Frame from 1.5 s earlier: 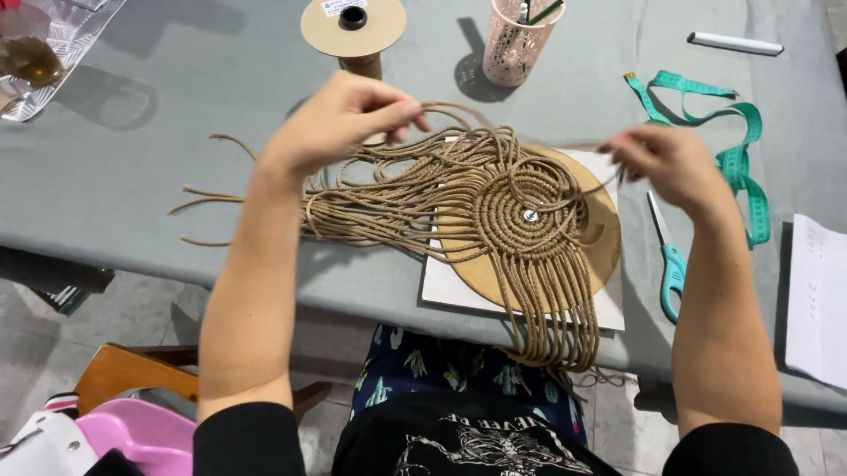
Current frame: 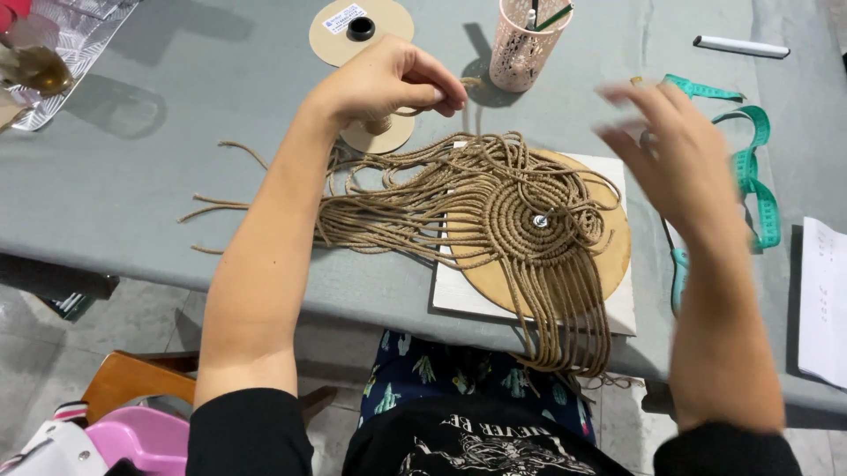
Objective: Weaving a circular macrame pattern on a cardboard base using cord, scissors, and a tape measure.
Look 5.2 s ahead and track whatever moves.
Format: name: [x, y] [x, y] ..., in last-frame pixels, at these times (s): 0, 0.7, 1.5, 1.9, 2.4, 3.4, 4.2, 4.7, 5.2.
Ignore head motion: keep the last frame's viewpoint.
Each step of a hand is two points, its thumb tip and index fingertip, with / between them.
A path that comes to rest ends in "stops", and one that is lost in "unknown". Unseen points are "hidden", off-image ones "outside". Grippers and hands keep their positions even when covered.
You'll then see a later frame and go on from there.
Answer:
teal-handled scissors: [679, 264] [712, 275] [468, 140] [434, 114] [652, 177] [735, 299] stops
long tan cord: [466, 85] [467, 83] [451, 63] [452, 67] [445, 75] [562, 150] [594, 162] [588, 135] [501, 55]
left hand: [435, 101]/[461, 103] [437, 123]/[464, 97] [418, 103]/[443, 75] [420, 100]/[443, 77] [419, 92]/[438, 86] [540, 158]/[556, 176] [587, 161]/[605, 196] [592, 156]/[609, 175] [500, 61]/[503, 79]
right hand: [603, 143]/[606, 108] [721, 310]/[739, 264] [476, 172]/[484, 182] [443, 148]/[447, 154] [617, 207]/[634, 198] [559, 185]/[542, 167] [596, 162]/[589, 171] [568, 205]/[565, 205] [578, 159]/[561, 147]

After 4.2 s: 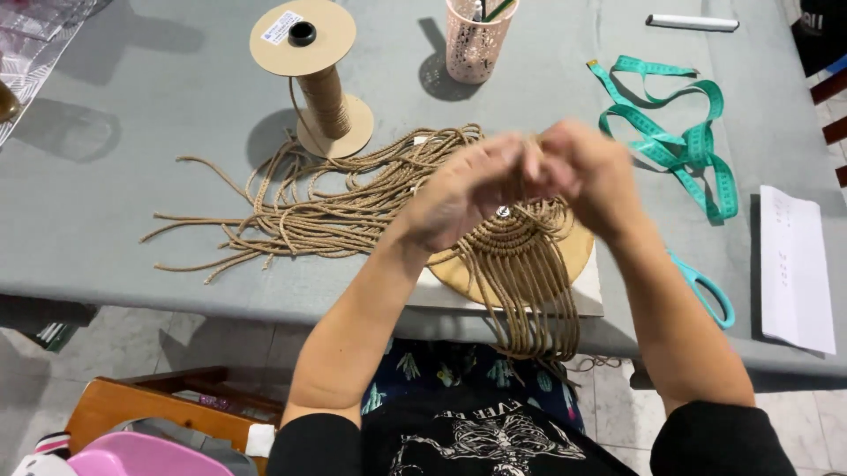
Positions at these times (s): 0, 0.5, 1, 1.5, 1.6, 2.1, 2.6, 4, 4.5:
long tan cord: [532, 148] [523, 122] [436, 48] [366, 38] [353, 37] [290, 28] stops
short tan cord piece: [511, 198] [511, 198] [511, 198] [511, 198] [511, 198] [535, 220] [561, 212] [508, 330] [508, 275]
left hand: [520, 147]/[541, 181] [527, 142]/[548, 160] [436, 55]/[445, 72] unknown
right hand: [544, 148]/[539, 157] [518, 192]/[517, 193] [524, 147]/[509, 135] [580, 197]/[574, 190] [587, 209]/[582, 200] [547, 237]/[547, 223] [593, 179]/[586, 178] [770, 327]/[786, 311] [520, 287]/[533, 274]

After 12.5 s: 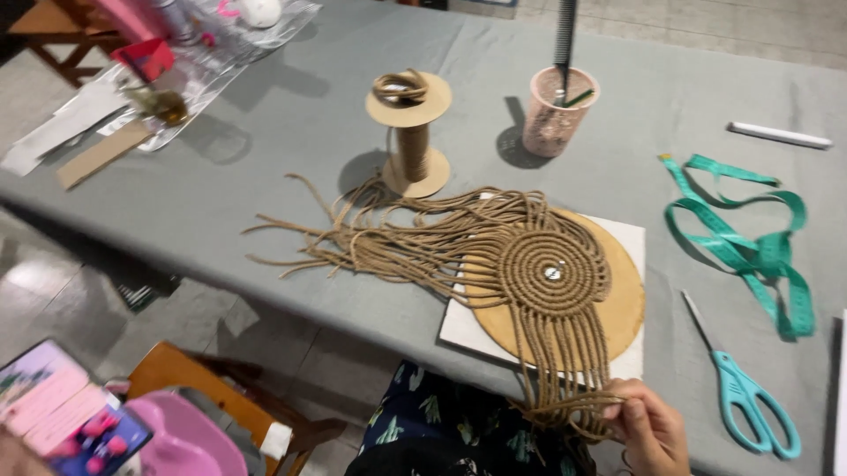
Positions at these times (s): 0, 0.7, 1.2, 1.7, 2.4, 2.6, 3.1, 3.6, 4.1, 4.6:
short tan cord piece: [580, 403] [580, 398] [582, 405] [562, 383] [533, 380] [546, 336] [536, 339] [513, 367] [509, 343] [526, 334]
smartphone: [69, 416] [66, 406] hidden hidden hidden hidden hidden [177, 443] stops
left hand: outside/[16, 342] outside/[36, 377] unknown
right hand: [632, 396]/[604, 412] [637, 396]/[613, 399] [637, 405]/[607, 415] [590, 386]/[567, 390] [552, 381]/[550, 381] [624, 354]/[602, 361] [625, 334]/[632, 324] [518, 366]/[517, 362] [528, 370]/[538, 373] [533, 348]/[542, 341]

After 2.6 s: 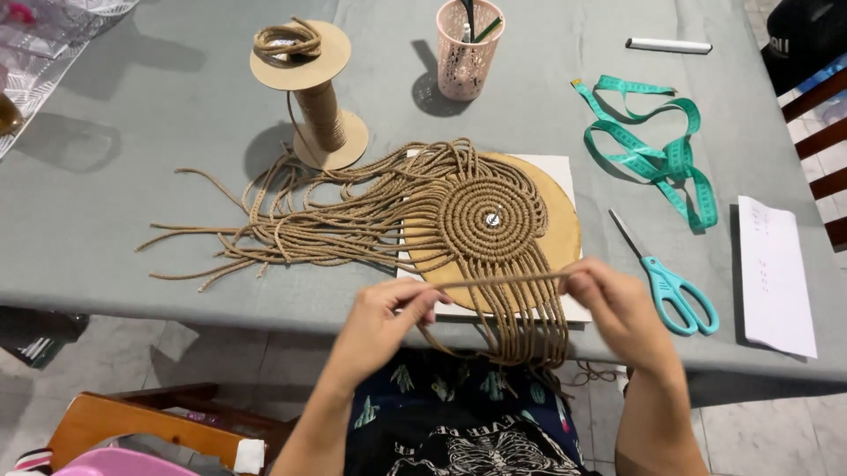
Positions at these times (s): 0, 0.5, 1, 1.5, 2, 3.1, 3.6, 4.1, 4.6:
short tan cord piece: [496, 280] [487, 285] [471, 319] [462, 296] [477, 282] [468, 276] [466, 285] [495, 281] [463, 307]
left hand: [439, 298]/[450, 305] [406, 322]/[414, 330] [469, 327]/[481, 315] [450, 305]/[457, 314] [481, 270]/[480, 290] [471, 289]/[480, 301] [483, 265]/[492, 285] [494, 272]/[498, 279] [484, 257]/[500, 270]
right hand: [570, 279]/[551, 291] [568, 260]/[572, 249] [475, 316]/[474, 312] [486, 316]/[495, 316] [486, 294]/[494, 285] [483, 277]/[481, 273] [491, 275]/[486, 272] [524, 271]/[521, 261] [496, 341]/[486, 317]

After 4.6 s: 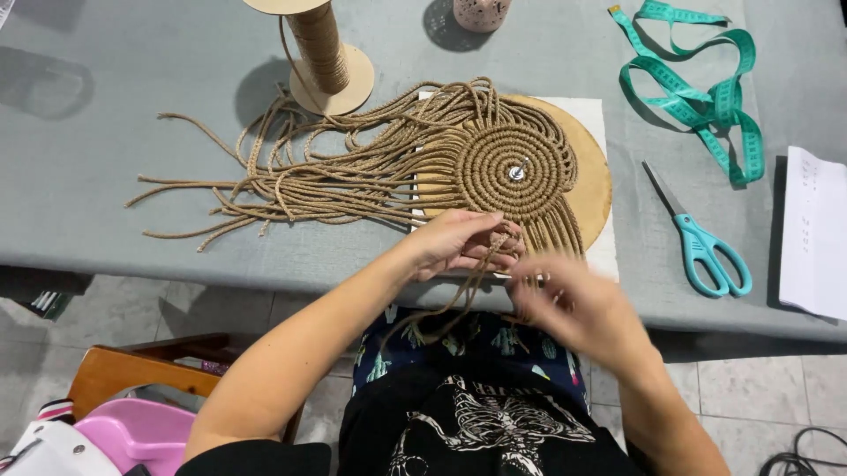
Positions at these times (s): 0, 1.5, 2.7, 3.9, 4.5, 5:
short tan cord piece: [479, 271] [491, 264] [483, 265] [501, 245] [498, 252] [500, 260]
left hand: [504, 218]/[520, 232] [505, 238]/[511, 230] [510, 235]/[513, 230] [509, 243]/[513, 222] [487, 227]/[490, 209] [486, 225]/[485, 218]
right hand: [518, 311]/[508, 286] [523, 241]/[525, 209] [473, 286]/[462, 290] [516, 240]/[518, 229] [521, 233]/[523, 224] [519, 284]/[520, 276]

